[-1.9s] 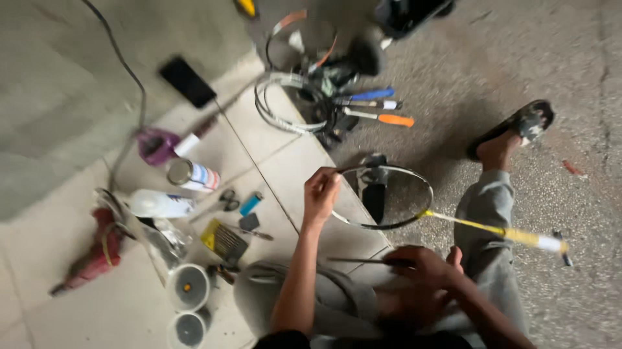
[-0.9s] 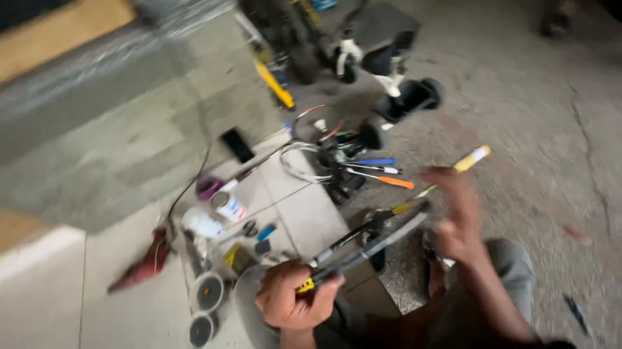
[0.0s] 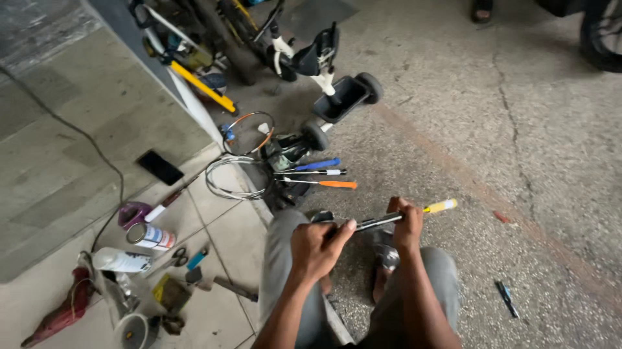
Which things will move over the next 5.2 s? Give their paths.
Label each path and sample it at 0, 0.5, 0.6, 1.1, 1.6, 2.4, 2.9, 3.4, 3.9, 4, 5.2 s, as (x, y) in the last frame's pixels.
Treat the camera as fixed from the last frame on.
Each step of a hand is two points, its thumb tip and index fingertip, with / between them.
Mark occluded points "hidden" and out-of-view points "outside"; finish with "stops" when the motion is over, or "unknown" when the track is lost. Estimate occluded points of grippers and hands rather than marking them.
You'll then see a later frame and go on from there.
black and yellow badminton racket: (381, 221) (352, 267) (326, 280) (332, 230) (344, 252) (345, 250) (333, 255) (340, 268) (337, 258) (337, 258) (336, 266)
flat metal file with blue handle: (238, 290) (238, 290) (238, 290) (238, 290) (238, 290) (228, 284) (254, 242) (292, 215) (302, 230) (309, 226) (345, 218)
left hand: (356, 227)/(334, 255) (309, 332)/(261, 321) outside/(232, 339) (300, 248)/(273, 250) (331, 262)/(308, 260) (240, 291)/(242, 298) (238, 270)/(244, 279) (285, 250)/(292, 252) (300, 250)/(309, 252) (303, 249)/(312, 253) (321, 266)/(323, 264)
right hand: (405, 204)/(401, 223) (429, 263)/(419, 270) (412, 279)/(404, 293) (370, 223)/(365, 234) (374, 252)/(380, 264) (391, 244)/(392, 249) (366, 256)/(371, 272) (361, 269)/(364, 289) (352, 274)/(359, 279) (314, 301)/(323, 294) (358, 269)/(355, 257)

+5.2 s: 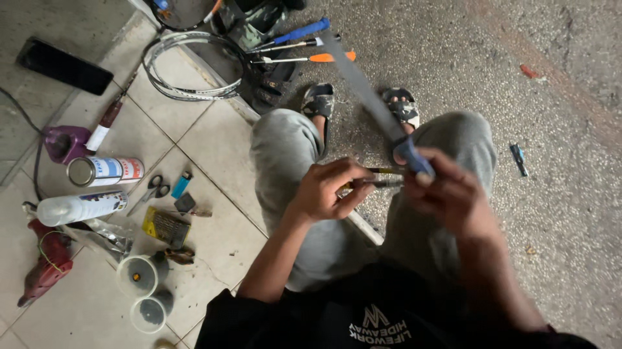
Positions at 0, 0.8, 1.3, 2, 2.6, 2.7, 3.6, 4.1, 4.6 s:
black and yellow badminton racket: (379, 177) (367, 171) (367, 171) (367, 171) (367, 171) (367, 171) (367, 171) (376, 171) (373, 177)
flat metal file with blue handle: (377, 107) (367, 103) (372, 88) (379, 91) (378, 108) (379, 105) (425, 103) (432, 151) (439, 198)
left hand: (373, 189)/(374, 185) (363, 109)/(349, 107) (370, 101)/(356, 99) (385, 120)/(366, 88) (330, 80)/(315, 64) (343, 77)/(309, 60) (306, 88)/(315, 73) (374, 194)/(359, 168) (378, 191)/(345, 190)
right hand: (414, 179)/(403, 162) (405, 145)/(400, 157) (416, 138)/(409, 151) (411, 145)/(403, 137) (415, 154)/(405, 144) (414, 151)/(405, 143) (443, 141)/(466, 130) unknown

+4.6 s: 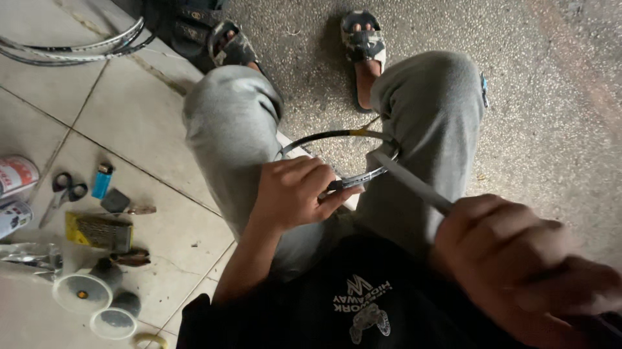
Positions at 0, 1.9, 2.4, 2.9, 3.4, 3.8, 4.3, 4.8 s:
black and yellow badminton racket: (348, 155) (337, 153) (336, 153) (337, 156) (338, 157) (338, 158) (339, 159) (387, 87)
flat metal file with blue handle: (437, 202) (380, 200) (365, 194) (391, 205) (381, 192) (386, 193) (478, 166) (530, 163)
left hand: (363, 192)/(321, 195) (357, 189)/(321, 192) (356, 194)/(327, 187) (363, 193)/(319, 195) (360, 193)/(320, 193) (361, 194)/(318, 195) (370, 239)/(330, 220) (372, 181)/(390, 172)
right hand: (609, 320)/(552, 271) (389, 205)/(415, 195) (441, 283)/(384, 238) (515, 335)/(459, 267) (528, 308)/(448, 246) (499, 273)/(427, 225) outside/(583, 228) outside

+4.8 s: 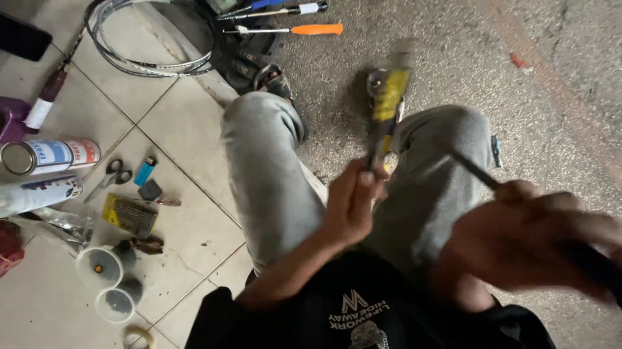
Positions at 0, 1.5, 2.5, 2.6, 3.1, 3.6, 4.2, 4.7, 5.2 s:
black and yellow badminton racket: (387, 114) (424, 183) (418, 181) (420, 180) (422, 182) (428, 182) (430, 184) (429, 187) (425, 188)
flat metal file with blue handle: (501, 189) (453, 206) (464, 225) (474, 234) (517, 133) (495, 128) (478, 135) (458, 156) (460, 158)
left hand: (364, 183)/(383, 184) (436, 219)/(404, 207) (433, 217)/(403, 205) (435, 220)/(402, 205) (402, 204)/(385, 207) (412, 207)/(393, 210) (422, 230)/(418, 198) (408, 216)/(411, 216) (407, 214)/(403, 214)
right hand: (610, 299)/(614, 270) (534, 322)/(475, 267) outside/(531, 314) outside/(512, 320) (557, 125)/(507, 127) (502, 116)/(483, 121) (490, 116)/(472, 124) (466, 152)/(447, 142) (471, 140)/(446, 133)

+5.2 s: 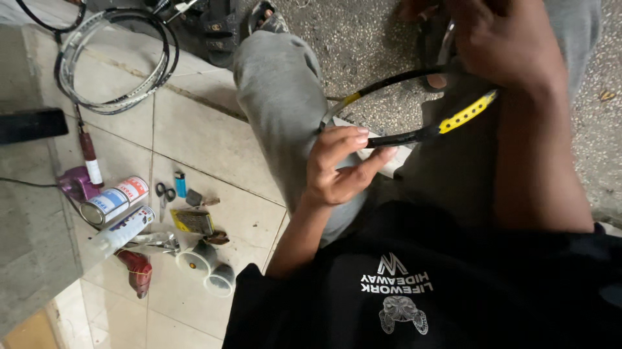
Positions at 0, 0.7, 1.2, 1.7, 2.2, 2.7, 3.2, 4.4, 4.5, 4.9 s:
black and yellow badminton racket: (406, 107) (423, 112) (422, 114) (420, 113) (422, 112) (420, 111) (421, 107) (401, 108) stops
flat metal file with blue handle: (447, 41) hidden hidden hidden hidden outside outside (465, 162) (446, 188) (440, 184)
left hand: (388, 151)/(377, 156) (378, 138)/(374, 170) (383, 137)/(373, 149) (372, 128)/(367, 146) (352, 150)/(348, 149) (381, 150)/(393, 116) (408, 149)/(387, 171) (406, 170)/(397, 172) (401, 169)/(388, 175) (395, 164)/(388, 175)
right hand: (452, 5)/(414, 15) (434, 8)/(407, 27) (444, 31)/(407, 32) (439, 11)/(410, 24) outside/(412, 18) outside/(411, 17) outside/(420, 2) (505, 242)/(522, 223) (487, 249)/(499, 211) (475, 241)/(451, 212)

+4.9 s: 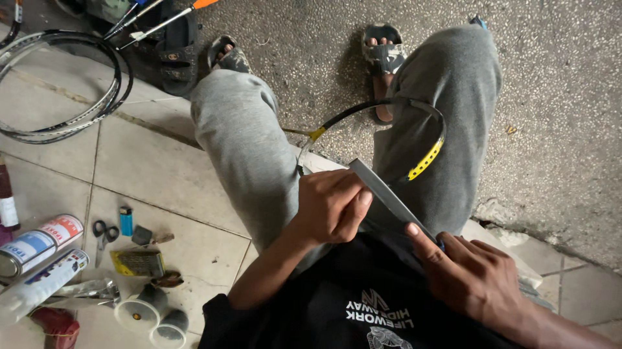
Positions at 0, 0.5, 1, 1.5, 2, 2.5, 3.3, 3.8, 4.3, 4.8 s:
black and yellow badminton racket: (369, 142) (370, 139) (368, 143) (369, 143) (367, 147) (291, 145) outside (15, 297) (109, 233) (108, 154)
flat metal file with blue handle: (400, 210) (394, 195) (395, 222) (389, 192) (487, 106) (448, 53) (151, 156) (196, 140) (187, 191) (238, 177)
left hand: (365, 194)/(359, 204) (368, 191)/(362, 199) (367, 202)/(360, 202) (372, 199)/(368, 207) (369, 200)/(355, 215) (270, 222)/(272, 242) outside outside (69, 310)/(96, 314) (102, 199)/(127, 212)
right hand: (434, 260)/(413, 236) (421, 250)/(403, 219) (426, 270)/(407, 247) (417, 251)/(399, 221) (476, 172)/(467, 138) (407, 142)/(411, 143) (98, 178)/(89, 147) (96, 154)/(160, 142) (165, 200)/(144, 185) (263, 201)/(276, 201)

